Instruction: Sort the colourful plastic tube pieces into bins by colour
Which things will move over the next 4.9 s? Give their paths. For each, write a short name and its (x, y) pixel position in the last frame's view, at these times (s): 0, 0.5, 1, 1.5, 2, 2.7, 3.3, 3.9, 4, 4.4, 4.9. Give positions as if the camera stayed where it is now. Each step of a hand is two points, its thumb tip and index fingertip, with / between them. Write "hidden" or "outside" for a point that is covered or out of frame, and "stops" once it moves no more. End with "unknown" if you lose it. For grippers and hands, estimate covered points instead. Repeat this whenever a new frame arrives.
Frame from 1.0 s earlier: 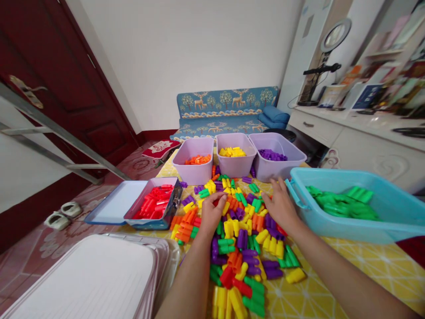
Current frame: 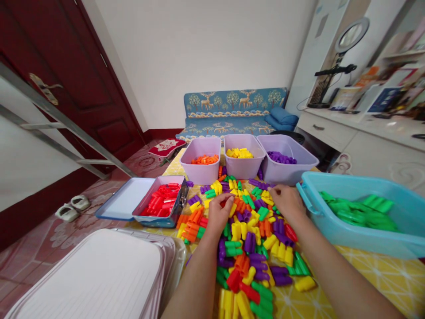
left hand: (233, 197)/(235, 196) (233, 197)/(234, 194) (221, 193)/(229, 190) (228, 197)/(232, 194) (216, 204)/(214, 194) (235, 208)/(229, 191) (229, 200)/(233, 196) (234, 202)/(239, 195) (238, 204)/(244, 197) (229, 199)/(236, 197) (231, 200)/(238, 198)
right hand: (270, 189)/(271, 192) (254, 196)/(250, 193) (235, 249)/(228, 218) (249, 210)/(250, 198) (249, 210)/(249, 203) (248, 212)/(250, 199) (245, 217)/(241, 202) (257, 210)/(248, 199) (254, 213)/(243, 203) (249, 213)/(245, 203) (241, 223)/(235, 211)

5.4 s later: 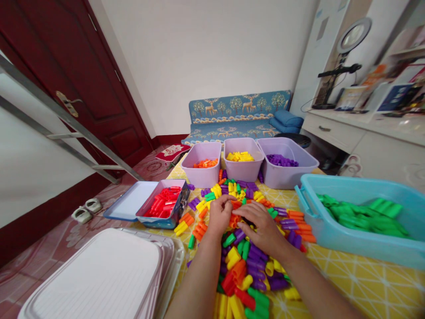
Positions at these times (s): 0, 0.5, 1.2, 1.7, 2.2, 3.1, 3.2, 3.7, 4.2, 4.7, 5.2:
orange tube piece: (235, 205) (235, 204) (234, 203) (225, 187) (215, 170) hidden hidden hidden hidden hidden hidden
yellow tube piece: hidden hidden hidden hidden hidden (238, 218) (238, 218) (249, 203) (249, 181) hidden hidden
left hand: (229, 203)/(237, 201) (230, 203)/(238, 201) (231, 201)/(236, 198) (234, 198)/(237, 194) (212, 173)/(211, 172) (231, 202)/(233, 196) (225, 193)/(229, 193) (229, 197)/(225, 190) (231, 199)/(227, 193) (227, 201)/(230, 193) (239, 206)/(239, 195)
right hand: (239, 223)/(233, 215) (240, 222)/(234, 215) (243, 219)/(234, 216) (253, 207)/(251, 202) (253, 206)/(250, 199) (245, 225)/(234, 212) (243, 223)/(235, 212) (251, 210)/(251, 195) (251, 181)/(247, 172) (252, 206)/(250, 193) (248, 216)/(242, 199)

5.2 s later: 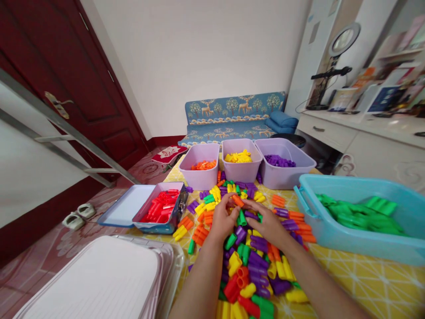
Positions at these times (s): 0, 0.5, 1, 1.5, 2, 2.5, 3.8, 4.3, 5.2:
orange tube piece: (238, 201) (231, 202) (196, 155) hidden hidden hidden hidden hidden hidden
yellow tube piece: hidden hidden hidden hidden (247, 207) (258, 205) hidden hidden hidden
yellow tube piece: hidden hidden hidden hidden hidden hidden (228, 201) (210, 192) (222, 204)
left hand: (239, 209)/(239, 197) (234, 200)/(232, 198) (200, 160)/(198, 155) (230, 231)/(230, 208) (246, 207)/(243, 200) (218, 198)/(221, 211) (233, 203)/(230, 196) (211, 193)/(205, 196) (224, 208)/(221, 192)
right hand: (249, 218)/(241, 200) (248, 210)/(245, 199) (248, 211)/(245, 202) (248, 211)/(245, 202) (246, 213)/(244, 206) (259, 207)/(256, 206) (244, 217)/(240, 208) (245, 217)/(241, 210) (247, 205)/(242, 198)

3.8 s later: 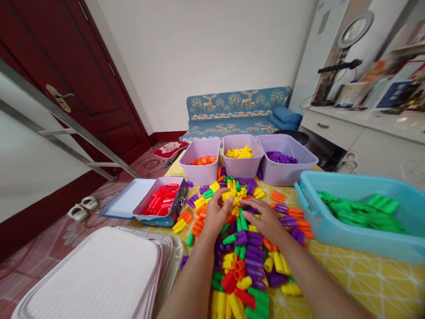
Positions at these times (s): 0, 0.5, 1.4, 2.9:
yellow tube piece: (228, 196) (209, 186) (221, 199) hidden
left hand: (232, 197)/(229, 191) (210, 187)/(205, 191) (224, 203)/(220, 187) (226, 198)/(228, 195)
right hand: (243, 212)/(239, 203) (244, 212)/(240, 205) (246, 200)/(241, 193) (250, 182)/(248, 178)

